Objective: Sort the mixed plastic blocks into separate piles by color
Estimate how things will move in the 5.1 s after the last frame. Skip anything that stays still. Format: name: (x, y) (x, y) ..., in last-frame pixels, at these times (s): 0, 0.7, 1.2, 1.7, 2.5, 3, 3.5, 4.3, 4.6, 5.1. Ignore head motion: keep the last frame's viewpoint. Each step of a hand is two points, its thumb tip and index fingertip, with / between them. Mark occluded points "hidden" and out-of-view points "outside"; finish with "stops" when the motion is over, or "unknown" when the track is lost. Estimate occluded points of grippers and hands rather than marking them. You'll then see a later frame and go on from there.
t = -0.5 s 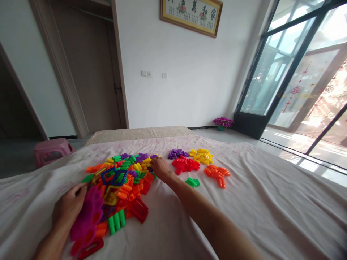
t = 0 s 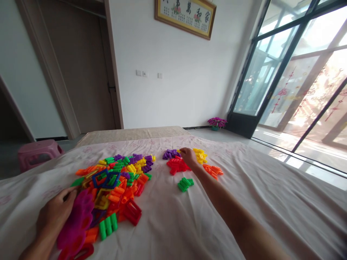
yellow ribbed block: (142, 163) (142, 163) (142, 162) (166, 151) hidden hidden hidden hidden hidden hidden
yellow ribbed block: hidden hidden hidden hidden hidden hidden (142, 164) (152, 156) (186, 150) hidden
right hand: (181, 153)/(178, 152) (157, 162)/(154, 161) (142, 164)/(142, 158) (168, 155)/(169, 149) (157, 160)/(155, 158) (143, 166)/(141, 158) (147, 162)/(144, 157) (154, 154)/(154, 146) (188, 148)/(188, 143) (151, 160)/(148, 156)

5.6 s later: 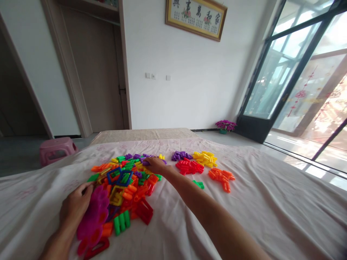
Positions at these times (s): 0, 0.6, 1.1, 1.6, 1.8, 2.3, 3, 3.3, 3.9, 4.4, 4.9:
purple ribbed block: hidden (153, 157) (175, 149) hidden hidden hidden hidden hidden hidden hidden hidden
purple ribbed block: hidden hidden hidden (162, 163) (162, 163) (175, 149) hidden hidden hidden hidden hidden
purple ribbed block: hidden hidden (163, 171) (163, 171) (163, 171) (163, 171) (164, 171) (174, 153) hidden hidden hidden
short yellow block: (162, 157) (162, 157) (162, 157) (162, 157) (162, 157) (162, 157) (162, 157) (162, 157) (161, 158) (173, 153) (205, 153)
right hand: (146, 166)/(145, 164) (151, 161)/(152, 163) (172, 153)/(175, 153) (170, 157)/(168, 155) (161, 163)/(162, 160) (175, 151)/(175, 147) (166, 175)/(163, 167) (176, 156)/(174, 149) (164, 162)/(158, 156) (174, 154)/(173, 149) (209, 153)/(206, 148)

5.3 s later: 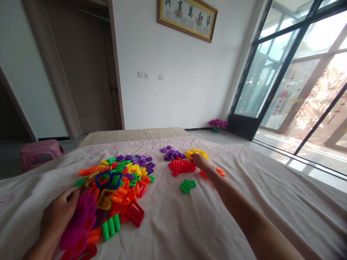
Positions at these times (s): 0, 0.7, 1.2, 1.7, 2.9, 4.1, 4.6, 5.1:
yellow plastic block: (144, 171) (144, 171) (144, 171) (141, 169) (194, 151) hidden hidden hidden
orange ribbed block: hidden hidden hidden hidden (144, 183) (162, 171) (211, 173) hidden
right hand: (193, 158)/(190, 157) (192, 157)/(191, 160) (148, 171)/(144, 166) (143, 171)/(140, 168) (195, 151)/(194, 149) (166, 172)/(163, 170) (216, 167)/(213, 165) (207, 172)/(206, 168)

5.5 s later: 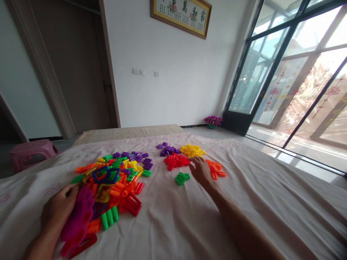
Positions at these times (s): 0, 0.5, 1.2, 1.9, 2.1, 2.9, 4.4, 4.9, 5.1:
red ribbed block: (139, 188) (138, 187) (174, 158) hidden hidden hidden hidden hidden hidden
red rectangular frame piece: (133, 205) (133, 205) (133, 205) (134, 206) (134, 206) (141, 199) (160, 181) stops
orange ribbed block: hidden hidden hidden hidden hidden (130, 188) (159, 165) (196, 163) (199, 164)
right hand: (190, 165)/(187, 161) (138, 194)/(133, 182) (173, 159)/(172, 155) (133, 207)/(136, 197) (138, 206)/(137, 202) (144, 196)/(141, 191) (163, 163)/(158, 161) (192, 158)/(188, 155) (200, 162)/(196, 160)

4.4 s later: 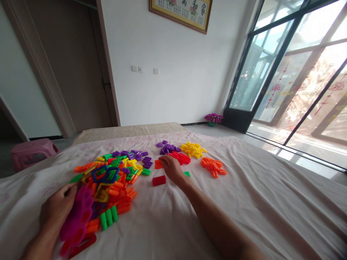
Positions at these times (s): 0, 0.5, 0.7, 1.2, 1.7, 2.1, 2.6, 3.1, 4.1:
orange ribbed block: (159, 164) (196, 162) (199, 163) (201, 172) stops
orange plastic block: (131, 194) (131, 194) (131, 194) (131, 194) (131, 198) (172, 158) hidden hidden hidden
right hand: (163, 162)/(158, 160) (192, 156)/(188, 154) (200, 160)/(196, 158) (169, 169)/(165, 167) (130, 208)/(126, 198) (172, 161)/(170, 158) (198, 158)/(195, 155) (138, 192)/(131, 184) (132, 193)/(134, 188)

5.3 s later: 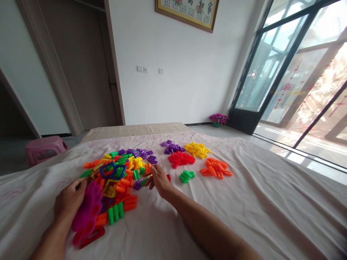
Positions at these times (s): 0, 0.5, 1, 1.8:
short orange block: (148, 170) (196, 152) hidden hidden
green ribbed block: (145, 182) (145, 182) (145, 182) (163, 168)
right hand: (149, 165)/(148, 169) (195, 153)/(195, 151) (184, 161)/(180, 160) (164, 168)/(162, 167)

